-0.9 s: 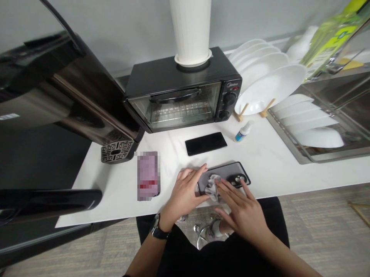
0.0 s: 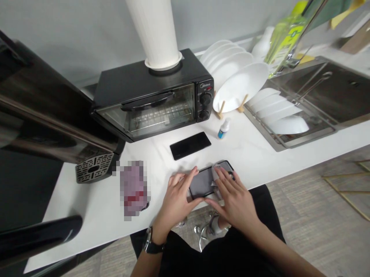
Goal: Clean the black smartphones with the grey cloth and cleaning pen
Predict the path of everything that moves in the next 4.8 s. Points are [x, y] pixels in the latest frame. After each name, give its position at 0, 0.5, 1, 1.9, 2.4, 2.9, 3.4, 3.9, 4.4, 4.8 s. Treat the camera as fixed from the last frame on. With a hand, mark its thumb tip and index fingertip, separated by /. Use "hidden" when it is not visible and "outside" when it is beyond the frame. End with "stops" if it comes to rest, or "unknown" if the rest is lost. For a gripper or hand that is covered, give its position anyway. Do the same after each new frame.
black smartphone with grey back: [209, 181] [210, 180] [213, 177] [209, 178] [212, 174] [210, 175] [211, 175] [210, 177] [208, 183] [212, 178]
grey cloth: [217, 175] [224, 176] [207, 185] [212, 171] [200, 186] [202, 182] [209, 176] [215, 170] [222, 177] [201, 185]
right hand: [206, 197]/[211, 176] [221, 194]/[222, 172] [210, 208]/[207, 185] [206, 191]/[203, 176] [199, 202]/[197, 181] [201, 198]/[200, 175] [206, 201]/[204, 177] [218, 192]/[212, 172] [224, 190]/[214, 176] [207, 204]/[197, 187]

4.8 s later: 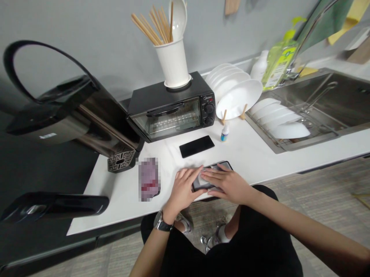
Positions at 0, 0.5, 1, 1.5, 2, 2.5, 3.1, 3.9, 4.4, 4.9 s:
black smartphone with grey back: [213, 172] [216, 169] [216, 173] [216, 174] [213, 173] [210, 173] [206, 172] [211, 165] [212, 165] [210, 169]
grey cloth: [203, 177] [199, 183] [203, 195] [203, 197] [203, 195] [215, 166] [219, 173] [209, 167] [202, 164] [223, 153]
left hand: [206, 190]/[203, 166] [207, 190]/[204, 166] [207, 189]/[206, 167] [207, 189]/[204, 164] [205, 186]/[200, 163] [207, 187]/[198, 163] [199, 185]/[191, 169] [197, 181]/[200, 185] [197, 180]/[202, 180] [201, 177]/[204, 174]
right hand: [208, 193]/[200, 178] [202, 197]/[193, 180] [198, 205]/[190, 186] [201, 207]/[193, 187] [200, 203]/[195, 184] [210, 184]/[206, 170] [226, 175]/[218, 172] [191, 205]/[187, 180] [195, 190]/[193, 171] [218, 172]/[214, 155]

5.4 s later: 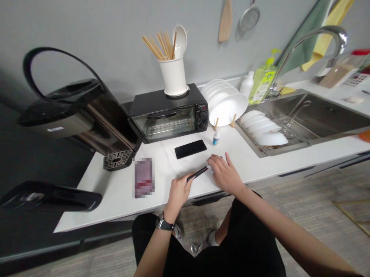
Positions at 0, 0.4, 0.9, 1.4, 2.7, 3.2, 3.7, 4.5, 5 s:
grey cloth: [209, 165] [186, 167] [214, 155] [208, 166] [210, 158] [202, 169] [198, 169] [208, 167] [199, 170]
left hand: [193, 178]/[197, 175] [187, 180]/[191, 182] [193, 176]/[196, 174] [193, 177]/[196, 173] [193, 176]/[195, 175] [193, 177]/[196, 175] [188, 180]/[192, 186] [193, 178]/[198, 174] [187, 180]/[192, 183]
right hand: [216, 173]/[206, 162] [190, 189]/[180, 175] [205, 172]/[206, 158] [215, 168]/[205, 159] [208, 170]/[207, 155] [209, 173]/[201, 164] [193, 192]/[184, 177] [212, 175]/[204, 165] [194, 193]/[184, 178]

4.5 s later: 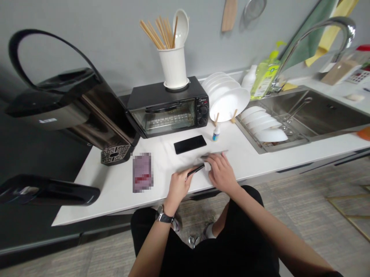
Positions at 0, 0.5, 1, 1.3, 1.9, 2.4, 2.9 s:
grey cloth: [207, 162] [198, 165] [198, 164] [224, 152] [230, 150] [195, 168] [209, 158]
left hand: [192, 173]/[197, 170] [186, 175]/[191, 179] [186, 175]/[191, 180] [192, 170]/[194, 169] [194, 172]/[195, 170] [190, 173]/[193, 175] [194, 171]/[198, 168]
right hand: [211, 170]/[204, 160] [193, 188]/[183, 173] [187, 192]/[180, 173] [219, 164]/[216, 152] [234, 149]/[233, 149] [193, 177]/[192, 164] [209, 162]/[203, 155]

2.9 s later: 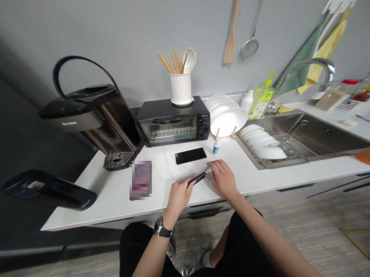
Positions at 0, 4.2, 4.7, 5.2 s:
black smartphone with grey back: [202, 175] [198, 176] [197, 175] [194, 179]
grey cloth: [209, 169] [200, 161] [199, 160] [193, 163]
left hand: [193, 182]/[197, 178] [195, 176]/[199, 172] [198, 176]/[202, 169] [199, 177]/[200, 172]
right hand: [208, 173]/[203, 166] [198, 157]/[191, 158] [198, 157]/[189, 154] [194, 169]/[189, 159]

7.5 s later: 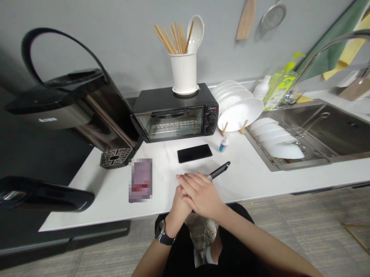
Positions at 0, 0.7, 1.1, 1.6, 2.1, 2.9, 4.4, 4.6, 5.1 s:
black smartphone with grey back: [214, 174] [205, 180] [213, 175] [214, 173] [210, 175] [209, 176] [213, 174] [205, 179] [204, 179]
grey cloth: [207, 177] [209, 176] [210, 176] [211, 174] [217, 166] hidden [210, 176] stops
left hand: [195, 188]/[204, 190] [197, 187]/[203, 182] [192, 189]/[196, 195] [192, 189]/[197, 194] [194, 187]/[200, 188] [194, 187]/[199, 188] [190, 190]/[194, 197] [197, 187]/[203, 182] [197, 186]/[202, 182]
right hand: [179, 198]/[177, 179] [209, 172]/[204, 170] [187, 190]/[181, 182] [190, 185]/[184, 179] [198, 177]/[192, 175] [200, 175]/[197, 171] [183, 186]/[185, 187] [211, 164]/[209, 169] [210, 165]/[209, 170]

